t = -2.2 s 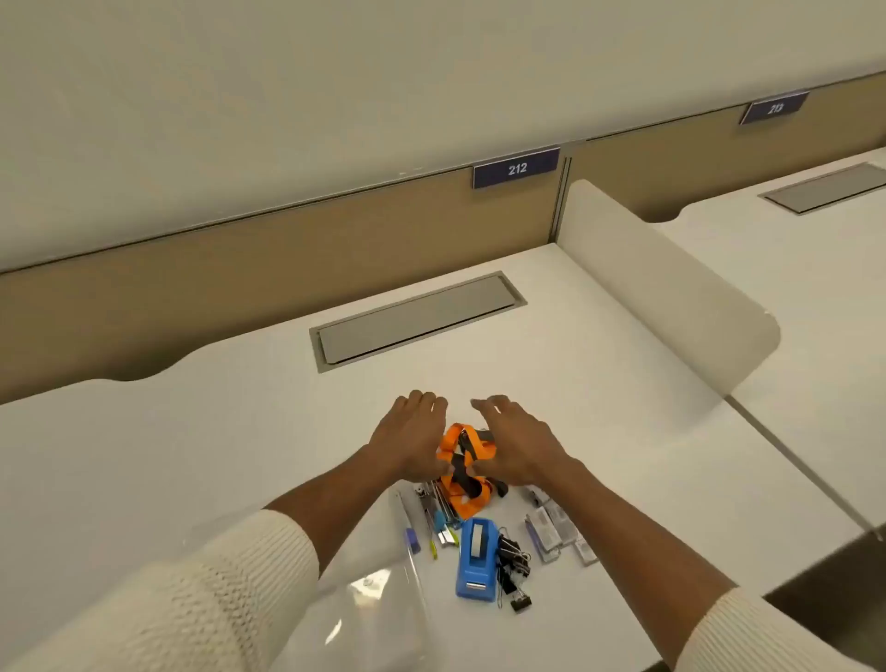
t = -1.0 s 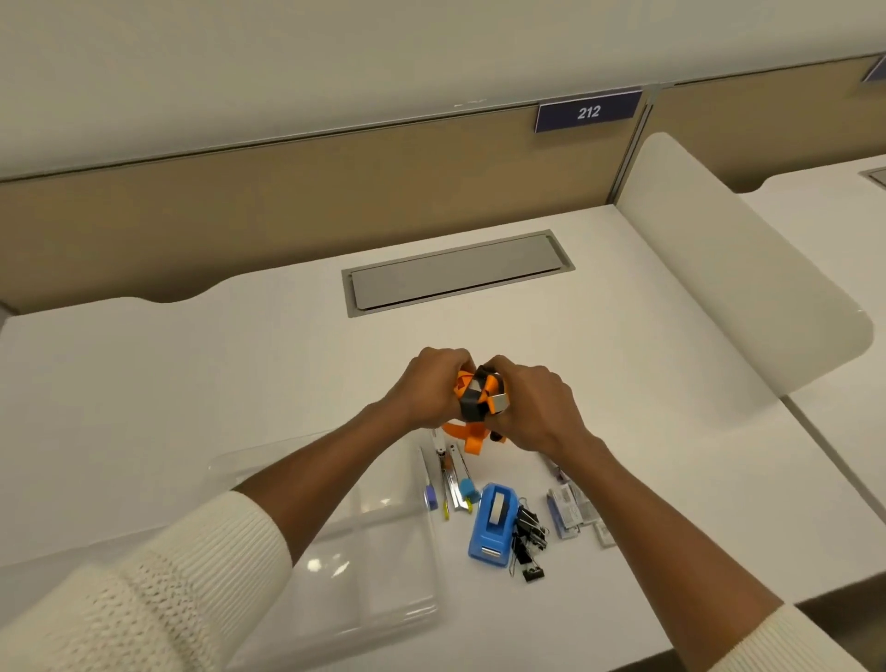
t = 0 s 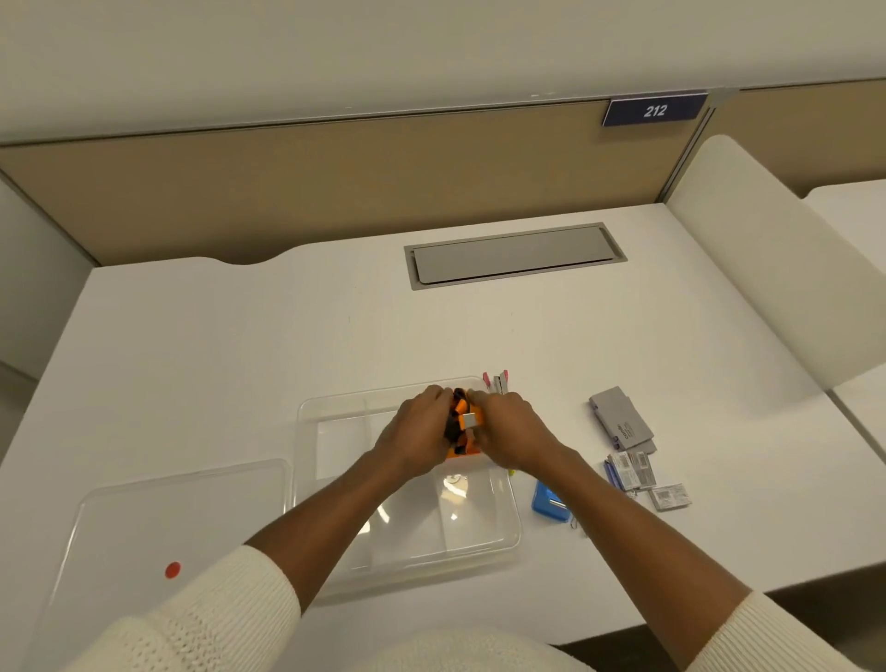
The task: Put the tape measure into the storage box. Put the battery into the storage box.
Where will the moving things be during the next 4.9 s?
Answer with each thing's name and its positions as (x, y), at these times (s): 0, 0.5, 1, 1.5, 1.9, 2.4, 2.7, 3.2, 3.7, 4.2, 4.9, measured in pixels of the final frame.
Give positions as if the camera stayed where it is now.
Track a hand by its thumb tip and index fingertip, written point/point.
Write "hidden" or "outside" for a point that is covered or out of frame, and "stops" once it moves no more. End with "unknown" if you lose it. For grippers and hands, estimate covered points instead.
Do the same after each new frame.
stack of flat grey packs: (622, 418) (622, 418) (622, 418) (622, 418) (622, 418) (622, 418) (622, 418) (627, 440) (611, 433) (600, 398) (406, 419)
bunch of small white and blue boxes: (641, 478) (641, 478) (641, 478) (641, 478) (641, 478) (641, 478) (641, 478) (639, 462) (632, 460) (666, 450) (467, 474)
left hand: (457, 432)/(456, 415) (431, 430)/(442, 420) (446, 425)/(446, 416) (449, 450)/(451, 438) (451, 441)/(453, 422) (537, 422)/(525, 411) (599, 427)/(601, 412) (600, 435)/(642, 418) (606, 445)/(617, 406) (607, 421)/(596, 381) (428, 439)/(385, 421)
right hand: (474, 426)/(468, 412) (477, 442)/(463, 418) (506, 391)/(494, 376) (477, 455)/(473, 444) (488, 443)/(478, 421) (618, 459)/(662, 451) (621, 474)/(679, 474) (613, 477)/(654, 467) (623, 473)/(641, 465) (651, 448)/(652, 446) (459, 483)/(470, 460)

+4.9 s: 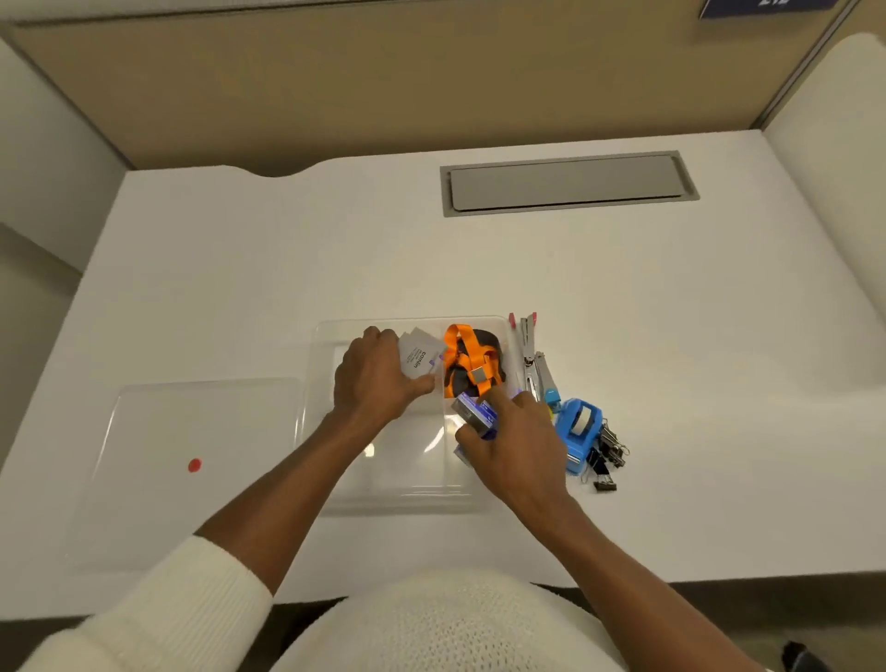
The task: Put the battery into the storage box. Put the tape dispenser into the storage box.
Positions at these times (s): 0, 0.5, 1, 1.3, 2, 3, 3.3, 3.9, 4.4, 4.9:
bunch of small white and blue boxes: (473, 416) (464, 430) (487, 439) stops
blue tape dispenser: (577, 434) (577, 434) (577, 434) (571, 431) (579, 402) (408, 443) (407, 447) (413, 453) (417, 455) (421, 447)
left hand: (440, 375)/(398, 353) (443, 361)/(399, 336) (431, 377)/(417, 362) (433, 389)/(420, 362) (377, 435)/(357, 383) (366, 447)/(353, 394) (367, 447)/(354, 393) (370, 446)/(355, 394) (371, 451)/(354, 395) (530, 456)/(541, 414)
right hand: (465, 423)/(480, 402) (472, 477)/(482, 442) (541, 431)/(552, 410) (549, 457)/(576, 390) (553, 437)/(572, 369) (402, 491)/(394, 437) (406, 486)/(397, 442) (418, 486)/(398, 432) (434, 469)/(413, 426) (574, 458)/(643, 428)

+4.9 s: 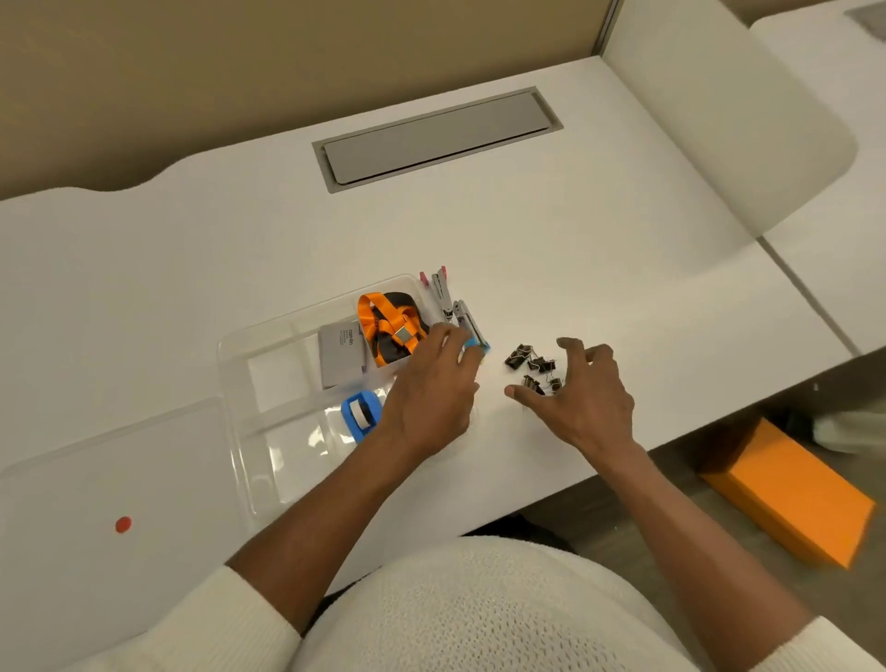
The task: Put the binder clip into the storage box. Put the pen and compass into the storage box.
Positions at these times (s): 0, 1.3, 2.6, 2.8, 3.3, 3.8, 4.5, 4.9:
bunch of black binder clips: (534, 371) (543, 375) (335, 412) (288, 447) (286, 454) hidden hidden (299, 454)
metal staplers with pink and purple tips: (439, 292) (439, 292) (439, 292) (439, 292) (439, 292) (439, 292) (446, 327) (450, 322)
metal staplers with blue and yellow tips: (468, 326) (468, 326) (468, 326) (468, 326) (468, 326) (469, 324) (470, 322) (493, 311)
left hand: (470, 397)/(470, 356) (521, 381)/(527, 356) (335, 428)/(324, 413) (290, 467)/(280, 451) (281, 473)/(267, 453) (342, 396)/(327, 378) (448, 311)/(442, 274) (460, 339)/(451, 285)
right hand: (509, 385)/(561, 342) (525, 389)/(536, 370) (342, 428)/(339, 408) (303, 462)/(289, 445) (296, 454)/(277, 417) (408, 352)/(408, 341) (449, 346)/(475, 299) (487, 333)/(506, 304)

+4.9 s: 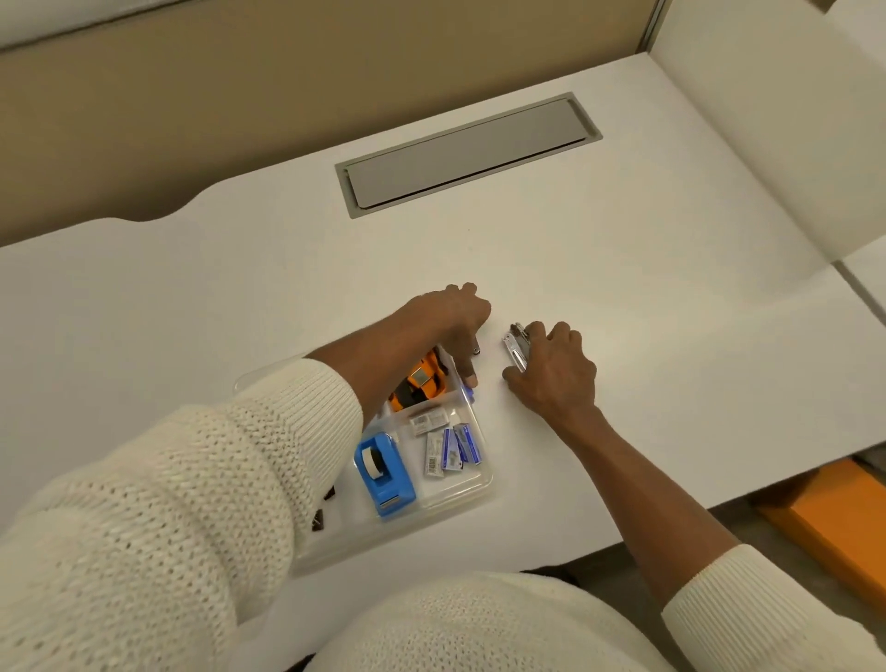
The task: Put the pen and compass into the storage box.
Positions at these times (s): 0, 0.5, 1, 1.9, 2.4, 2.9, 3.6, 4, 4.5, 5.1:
metal staplers with pink and purple tips: (469, 363) (469, 362) (490, 346) (506, 328) (305, 348) (293, 397) (307, 396) (292, 428) stops
metal staplers with blue and yellow tips: (518, 349) (536, 348) (544, 347) (561, 347) (460, 349) (359, 415) (329, 441) (289, 414) (256, 413) (271, 411)
left hand: (479, 385)/(472, 322) (486, 383)/(485, 317) (492, 378)/(485, 319) (498, 348)/(496, 318) (311, 375)/(283, 371) (285, 420)/(261, 420) (288, 418)/(270, 425) (223, 428)/(203, 436) (238, 445)/(236, 457) (241, 442)/(243, 453)
right hand: (510, 374)/(532, 342) (528, 371)/(550, 346) (536, 367)/(558, 342) (548, 355)/(558, 346) (439, 360)/(457, 330) (344, 433)/(360, 390) (313, 462)/(327, 430) (276, 431)/(297, 398) (229, 423)/(266, 394) (279, 446)/(297, 426)

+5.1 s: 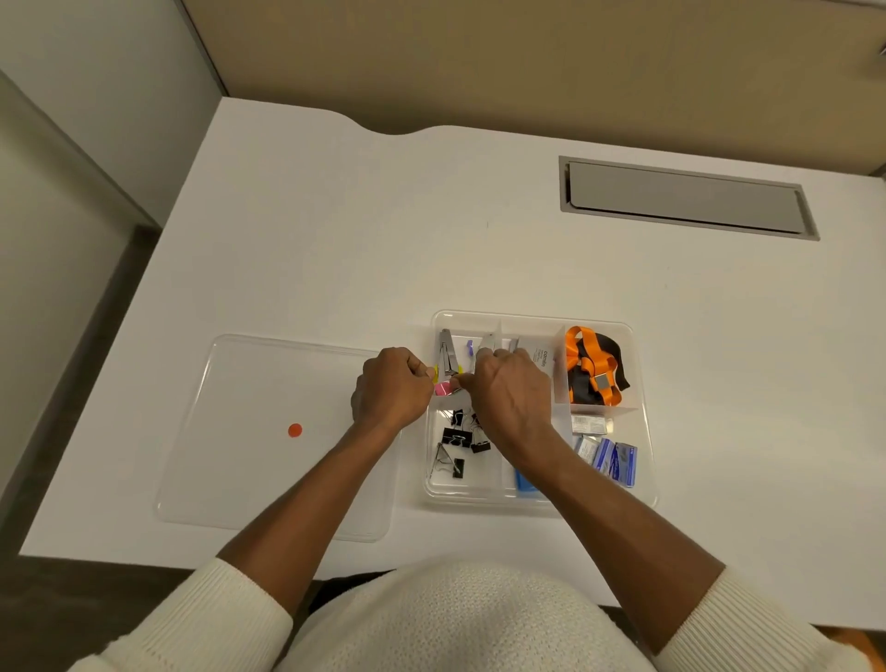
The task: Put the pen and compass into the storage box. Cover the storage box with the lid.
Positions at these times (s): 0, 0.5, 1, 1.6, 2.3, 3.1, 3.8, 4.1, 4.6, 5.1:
clear plastic lid with red dot: (295, 431) (295, 431) (295, 431) (294, 430) (328, 389) (540, 399) stops
left hand: (428, 366)/(424, 377) (432, 366)/(421, 386) (313, 359)/(301, 380) (256, 415)/(197, 410) (280, 360)/(212, 359) (490, 395)/(439, 367) (496, 411)/(430, 357) (500, 413)/(437, 354) (504, 360)/(446, 294) (519, 369)/(466, 292)
right hand: (461, 386)/(484, 375) (490, 378)/(500, 360) (427, 424)/(430, 409) (324, 480)/(373, 407) (363, 380)/(422, 329) (584, 398)/(616, 373) (584, 411)/(623, 365) (585, 411)/(625, 365) (581, 373)/(620, 332) (569, 372)/(612, 319)

